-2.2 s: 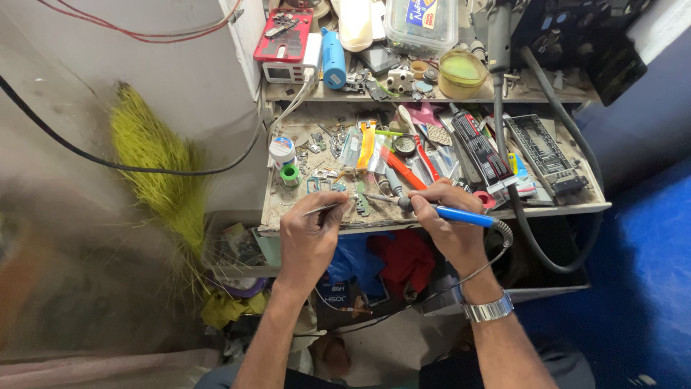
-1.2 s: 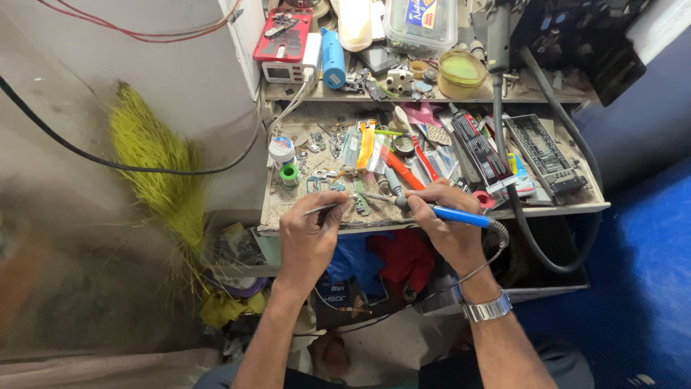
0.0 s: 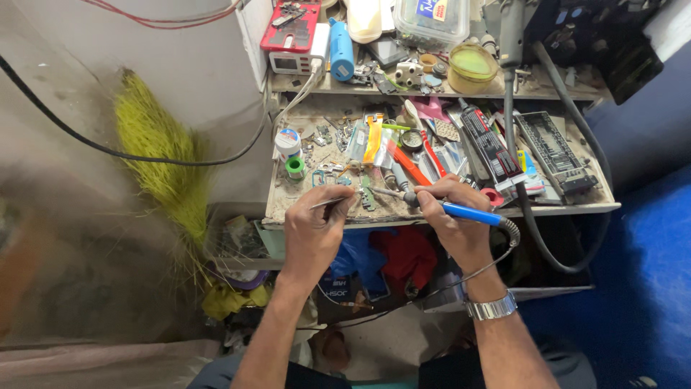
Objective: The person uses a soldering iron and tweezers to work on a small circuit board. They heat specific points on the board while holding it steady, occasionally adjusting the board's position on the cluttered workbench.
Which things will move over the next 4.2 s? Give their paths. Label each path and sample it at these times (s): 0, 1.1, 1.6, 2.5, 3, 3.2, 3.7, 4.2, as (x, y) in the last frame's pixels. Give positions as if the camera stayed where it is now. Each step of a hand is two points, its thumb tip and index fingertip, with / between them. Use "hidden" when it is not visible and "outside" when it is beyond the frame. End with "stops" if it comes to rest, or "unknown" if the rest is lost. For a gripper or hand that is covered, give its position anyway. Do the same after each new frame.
blue-handled soldering iron: (449, 209) (456, 310) (479, 240) (469, 189) (452, 207) stops
right hand: (423, 193)/(420, 193) (425, 281)/(428, 269) (458, 221)/(450, 208) (450, 169)/(440, 176) (427, 190)/(425, 193) stops

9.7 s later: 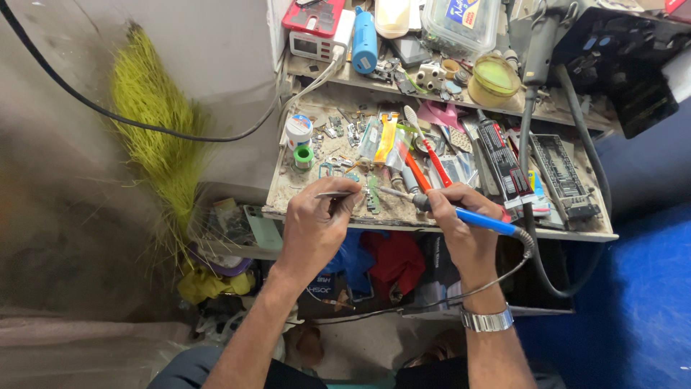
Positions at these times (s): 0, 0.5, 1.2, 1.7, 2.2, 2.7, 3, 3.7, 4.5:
red and white toothbrush: (429, 148) (423, 150) (421, 149) (421, 150) (421, 150) (416, 153) (410, 156) stops

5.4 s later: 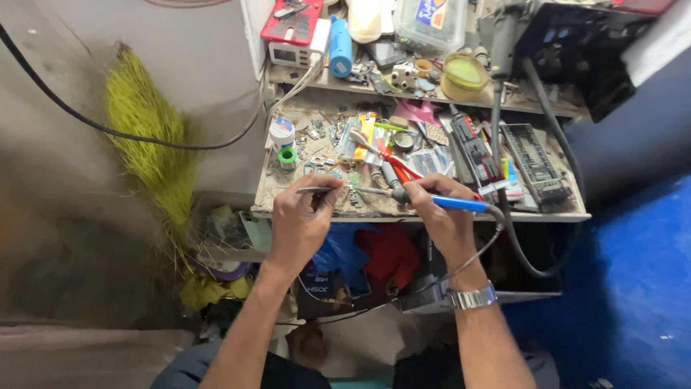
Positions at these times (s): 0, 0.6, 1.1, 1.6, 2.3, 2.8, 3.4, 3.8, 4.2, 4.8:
blue-handled soldering iron: (434, 200) (441, 182) (447, 181) (454, 200) (439, 198) (444, 207) (433, 207) (434, 208) (434, 204) (433, 201)
metal tweezers: (321, 189) (329, 173) (326, 175) (328, 165) (315, 184) (317, 183) (313, 187) (316, 191) (317, 184) (316, 182)
left hand: (339, 190)/(335, 183) (348, 175)/(344, 171) (348, 178)/(343, 173) (354, 174)/(349, 169) (343, 183)/(338, 177) (343, 183)/(338, 175) (340, 186)/(335, 178) (342, 189)/(337, 183) (341, 183)/(336, 177) (340, 182)/(337, 176)
right hand: (410, 186)/(406, 191) (418, 162)/(405, 166) (427, 161)/(413, 172) (438, 179)/(424, 182) (419, 181)/(411, 182) (415, 189)/(414, 193) (408, 191)/(405, 197) (409, 192)/(405, 198) (410, 187)/(405, 193) (410, 186)/(408, 194)

